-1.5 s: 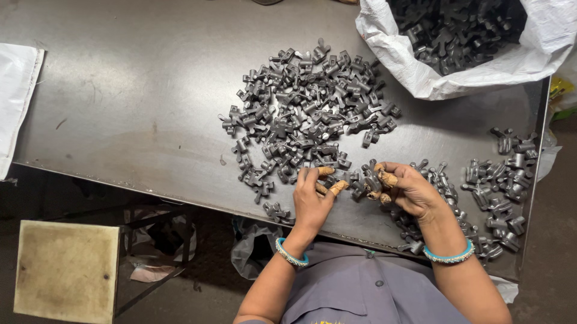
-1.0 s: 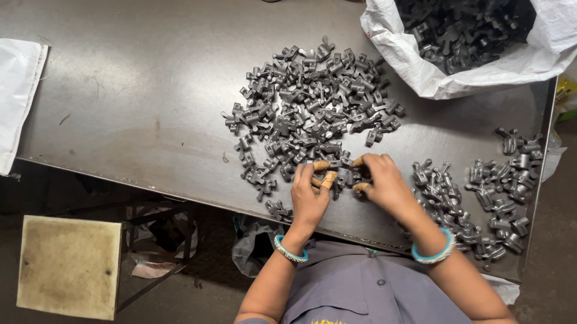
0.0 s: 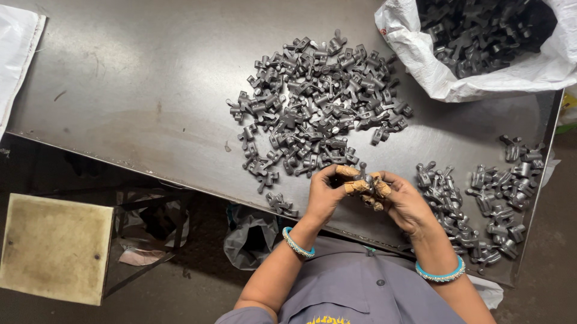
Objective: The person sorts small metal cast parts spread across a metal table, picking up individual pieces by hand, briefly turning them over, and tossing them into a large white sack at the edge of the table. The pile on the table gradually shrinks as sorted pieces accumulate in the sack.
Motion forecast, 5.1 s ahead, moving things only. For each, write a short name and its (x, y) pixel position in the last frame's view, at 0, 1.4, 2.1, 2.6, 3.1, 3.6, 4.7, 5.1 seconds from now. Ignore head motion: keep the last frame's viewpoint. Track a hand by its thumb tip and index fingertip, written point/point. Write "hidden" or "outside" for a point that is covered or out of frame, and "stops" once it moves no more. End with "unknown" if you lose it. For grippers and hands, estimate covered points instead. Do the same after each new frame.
small grey metal casting: hidden (353, 178) (374, 188) (428, 130) hidden hidden hidden hidden
left hand: (358, 184)/(355, 176) (334, 186)/(339, 167) (358, 196)/(359, 182) (326, 183)/(336, 172) (331, 175)/(333, 152) (346, 187)/(345, 178) (347, 184)/(346, 176) (329, 176)/(325, 153)
right hand: (375, 181)/(365, 176) (362, 196)/(355, 186) (392, 188)/(387, 174) (421, 152)/(426, 135) (352, 185)/(364, 170) (404, 212)/(414, 190) (366, 184)/(363, 183) (353, 161)/(357, 137)

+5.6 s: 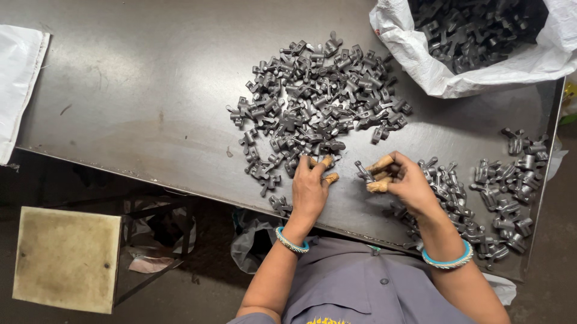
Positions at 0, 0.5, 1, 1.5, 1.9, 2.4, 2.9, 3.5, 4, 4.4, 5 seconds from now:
small grey metal casting: hidden hidden (332, 148) (346, 164) (347, 169) hidden hidden hidden hidden hidden hidden
small grey metal casting: hidden hidden hidden hidden hidden (332, 162) (346, 163) (365, 176) hidden hidden hidden
small grey metal casting: hidden hidden hidden hidden hidden hidden hidden hidden (321, 155) (355, 168) hidden
cluster of grey metal castings: hidden hidden hidden hidden hidden hidden (305, 168) (323, 178) (319, 179) (326, 180) (357, 187)
left hand: (333, 178)/(330, 159) (340, 184)/(336, 169) (333, 176)/(324, 167) (334, 173)/(330, 155) (330, 177)/(326, 171) (305, 176)/(293, 152) (310, 181)/(299, 156) (333, 192)/(323, 170) (314, 195)/(304, 149) (326, 196)/(312, 152) (313, 197)/(292, 160)
right hand: (371, 182)/(374, 166) (379, 171)/(368, 164) (332, 147)/(334, 133) (352, 167)/(353, 153) (352, 169)/(347, 166) (344, 150)/(349, 132) (352, 170)/(356, 160) (374, 174)/(370, 161) (332, 156)/(323, 140) (359, 172)/(356, 158) (430, 142)/(432, 116)

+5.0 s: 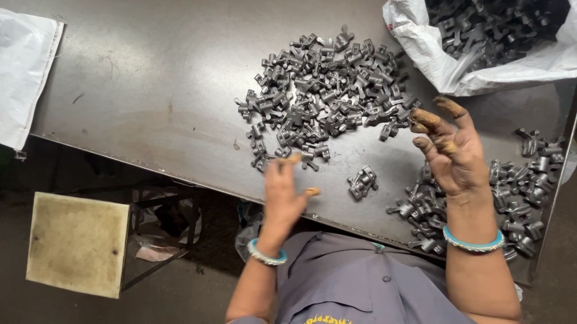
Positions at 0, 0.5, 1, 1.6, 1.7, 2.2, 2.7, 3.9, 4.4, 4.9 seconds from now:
cluster of grey metal castings: (362, 183) (362, 188) (390, 184) (394, 187) (397, 189) hidden hidden hidden hidden hidden
cluster of grey metal castings: hidden (290, 194) (353, 183) (368, 176) (368, 173) (368, 176) (387, 174) hidden hidden hidden
small grey metal casting: hidden hidden hidden hidden hidden hidden hidden (349, 150) (400, 151) (401, 156)
left hand: (318, 192)/(297, 154) (296, 205)/(277, 164) (353, 197)/(331, 157) (362, 185)/(348, 149) (361, 183)/(348, 148) (341, 171)/(339, 151) (364, 174)/(364, 145) (333, 168)/(327, 148) (337, 167)/(335, 140) (338, 162)/(337, 141)
right hand: (439, 139)/(442, 113) (379, 198)/(367, 174) (388, 192)/(394, 174) (398, 187)/(389, 181) (402, 188)/(395, 180) (374, 187)/(385, 161) (398, 186)/(401, 167) (348, 160)/(356, 136) (393, 156)/(400, 141) (402, 161)/(404, 146)

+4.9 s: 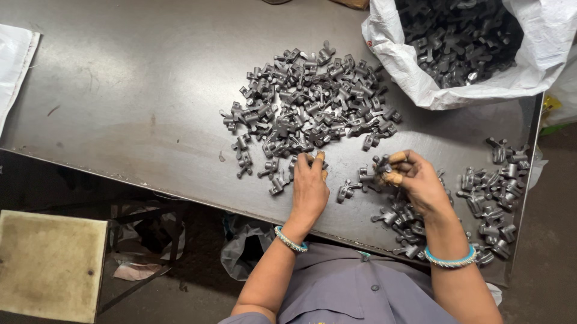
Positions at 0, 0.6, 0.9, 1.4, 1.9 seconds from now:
small grey metal casting: (382, 167) (380, 170) (369, 181) hidden hidden
small grey metal casting: (315, 160) (324, 171) (326, 172) (324, 172) (341, 179)
left hand: (323, 173)/(321, 153) (328, 182)/(330, 163) (327, 185)/(330, 164) (331, 181)/(330, 164) (346, 181)/(342, 166)
right hand: (383, 171)/(385, 156) (389, 180)/(386, 163) (381, 191)/(380, 177) (431, 142)/(440, 115) (372, 191)/(372, 176)

